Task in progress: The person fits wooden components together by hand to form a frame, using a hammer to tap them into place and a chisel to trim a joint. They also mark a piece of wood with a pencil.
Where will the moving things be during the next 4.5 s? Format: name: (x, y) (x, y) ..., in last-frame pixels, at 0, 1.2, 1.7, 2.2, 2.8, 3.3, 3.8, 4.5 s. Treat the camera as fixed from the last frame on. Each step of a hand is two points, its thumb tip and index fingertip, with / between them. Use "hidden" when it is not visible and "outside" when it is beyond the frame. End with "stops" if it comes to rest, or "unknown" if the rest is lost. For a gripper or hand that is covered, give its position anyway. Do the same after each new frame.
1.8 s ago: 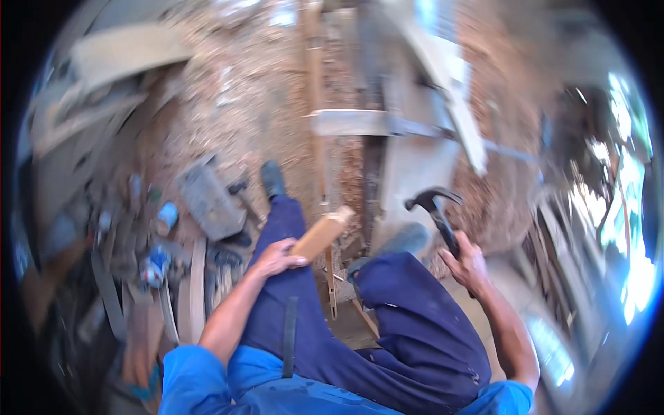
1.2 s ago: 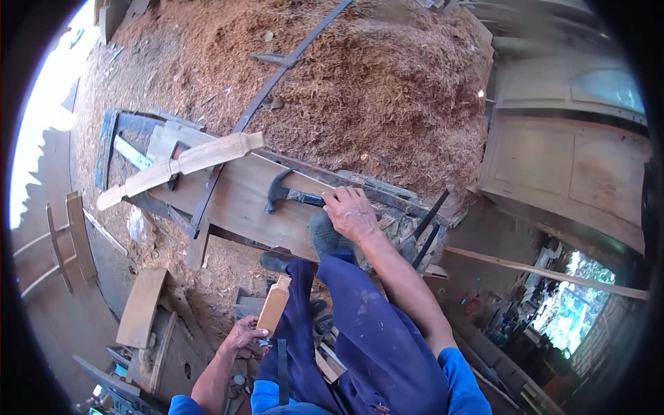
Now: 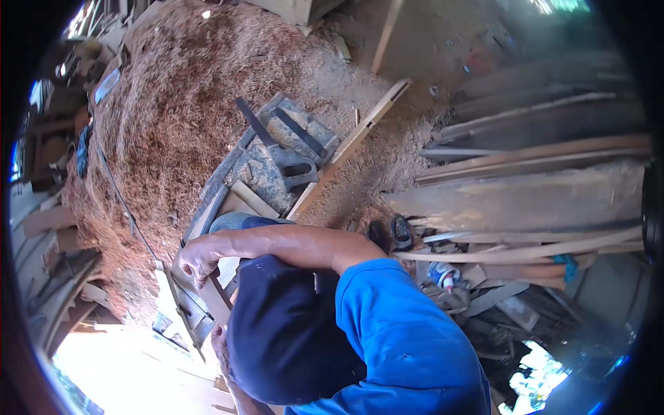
short wooden piece with tenon ends: (215, 298) (297, 352) (327, 362) (340, 369) (331, 381) (313, 397) (306, 408) (313, 401)
left hand: (222, 331)/(224, 322) (290, 364)/(310, 348) (322, 367)/(339, 348) (346, 381)/(352, 361) (338, 389)/(348, 375) (319, 400)/(331, 384) (317, 408)/(326, 389) (318, 404)/(331, 384)
right hand: (199, 290)/(189, 276) (248, 339)/(243, 323) (301, 375)/(291, 368) (306, 381)/(304, 369) (300, 386)/(295, 377) (283, 401)/(278, 396) outside (279, 402)/(276, 403)

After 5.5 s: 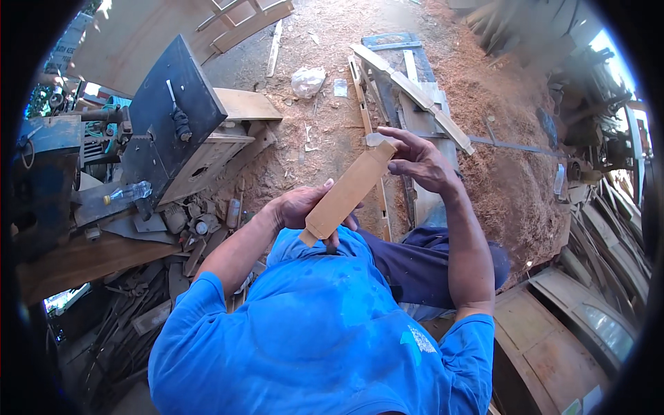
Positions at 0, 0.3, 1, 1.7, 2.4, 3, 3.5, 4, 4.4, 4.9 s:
short wooden piece with tenon ends: (348, 192) (348, 196) (347, 192) (336, 196) (352, 180) (354, 179) (339, 123) (276, 98) (239, 86) (205, 78)
left hand: (330, 178)/(359, 206) (330, 185)/(357, 205) (327, 174)/(357, 202) (311, 180)/(341, 204) (326, 168)/(363, 190) (331, 169)/(359, 199) (322, 133)/(344, 134) (226, 66)/(217, 70) (242, 78)/(231, 81) (244, 82)/(231, 85)
right hand: (387, 168)/(379, 134) (385, 164)/(383, 118) (400, 153)/(388, 139) (377, 147)/(363, 144) (388, 132)/(379, 121) (386, 138)/(384, 109) (382, 107)/(395, 92) (337, 84)/(345, 79) (399, 135)/(411, 115) (413, 217)/(421, 202)

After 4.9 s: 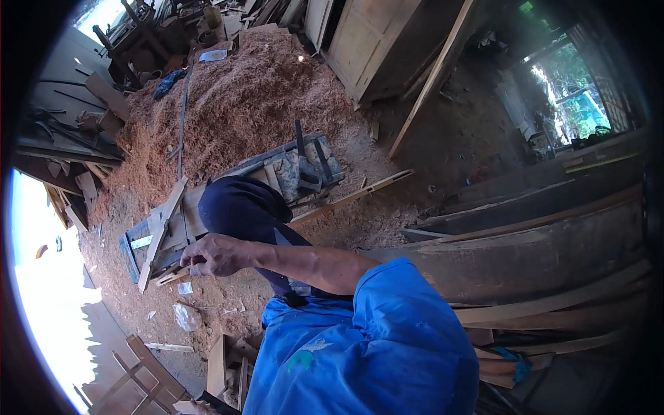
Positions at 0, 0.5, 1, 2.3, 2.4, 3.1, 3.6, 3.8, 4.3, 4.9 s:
short wooden piece with tenon ends: (187, 407) (190, 410) (189, 412) (300, 339) (298, 341) (252, 311) (235, 305) (240, 299) (209, 259) (239, 277)
left hand: (182, 379)/(189, 387) (186, 384)/(194, 392) (187, 389)/(196, 399) (307, 336)/(315, 344) (303, 335)/(312, 342) (259, 326)/(254, 321) (238, 336)/(238, 330) (237, 328)/(239, 323) (211, 286)/(213, 278) (235, 286)/(237, 281)
right hand: (194, 273)/(188, 264) (201, 284)/(193, 273) (206, 278)/(202, 272) (231, 235)/(225, 231) (230, 238)/(225, 234) (228, 299)/(225, 296) (229, 280)/(223, 274) (236, 278)/(231, 271) (223, 264)/(195, 264) (246, 275)/(226, 274)

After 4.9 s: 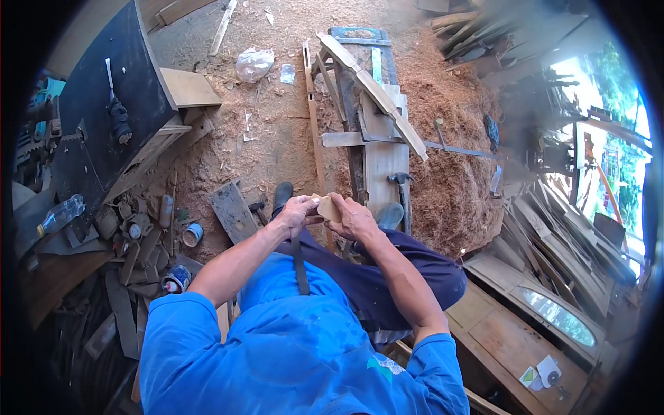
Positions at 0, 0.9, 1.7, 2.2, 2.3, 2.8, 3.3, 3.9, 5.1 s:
short wooden piece with tenon ends: (329, 209) (292, 153) stops
black pencil: hidden hidden hidden hidden (370, 154) (350, 143) stops
left hand: (318, 198)/(321, 200) (311, 147)/(313, 142) (316, 146)/(316, 141) stops
right hand: (332, 222)/(336, 193) (290, 199)/(292, 193) unknown

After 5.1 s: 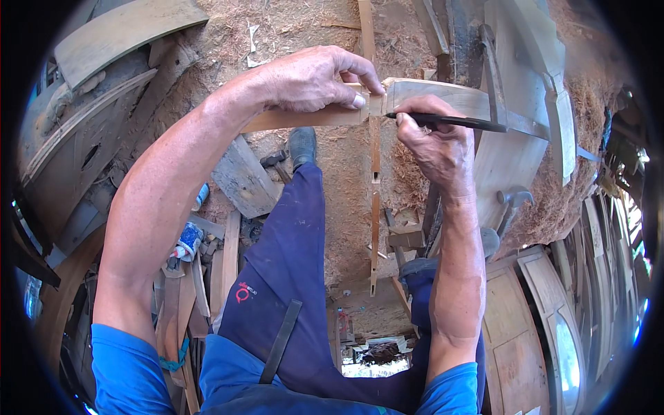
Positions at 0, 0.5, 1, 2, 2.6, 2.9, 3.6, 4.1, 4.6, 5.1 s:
short wooden piece with tenon ends: (309, 115) (452, 194) (504, 167) (498, 183) (491, 179) (499, 187) (494, 196) (493, 192) (495, 197) (499, 200)
claw hammer: (508, 216) (508, 216) (508, 216) (460, 281) (447, 277) (480, 268) stops
black pencil: (447, 120) (548, 414) hidden hidden hidden hidden hidden hidden hidden hidden
hand saw with wooden handle: hidden hidden (450, 284) (450, 284) (450, 284) (447, 278) (459, 309) (522, 284) (528, 274) (536, 258)
left hand: (359, 102)/(374, 90) (458, 197)/(468, 182) (522, 172)/(529, 164) (520, 191)/(533, 169) (513, 189)/(525, 165) (518, 198)/(528, 176) (520, 203)/(515, 196) (516, 200)/(512, 192) (512, 204)/(513, 198) (514, 206)/(514, 202)
right hand: (402, 118)/(401, 108) (519, 393)/(541, 381) (580, 384)/(591, 373) (418, 296)/(422, 297) (401, 279)/(412, 281) (406, 281)/(425, 274) (421, 325)/(441, 315) (502, 294)/(517, 282) (507, 290)/(523, 273) (513, 279)/(527, 258)

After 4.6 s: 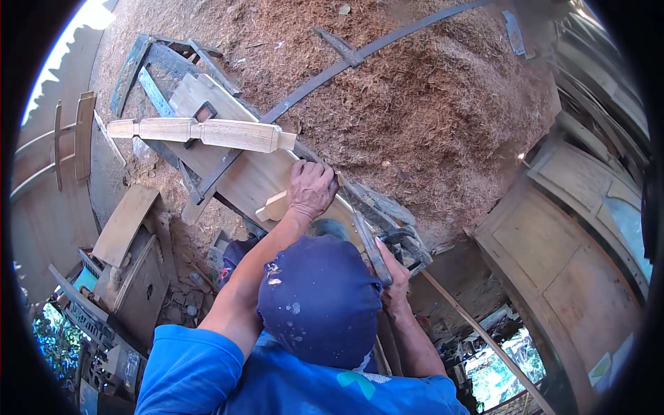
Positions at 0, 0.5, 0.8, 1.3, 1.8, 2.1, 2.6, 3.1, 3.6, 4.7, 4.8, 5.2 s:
hand saw with wooden handle: (367, 239) (362, 217) (370, 237) (359, 211) (348, 201) (356, 205) (353, 198) (369, 229) (370, 229) (376, 233) (379, 240) (385, 238)
right hand: (369, 263)/(380, 236) (363, 250)/(372, 218) (370, 263)/(378, 228) (365, 246)/(372, 209) (358, 239)/(363, 201) (363, 241)/(369, 203) (357, 238)/(362, 199) (368, 254)/(374, 212) (371, 254)/(377, 212) (375, 260)/(380, 220) (382, 266)/(387, 225) (382, 266)/(388, 225)

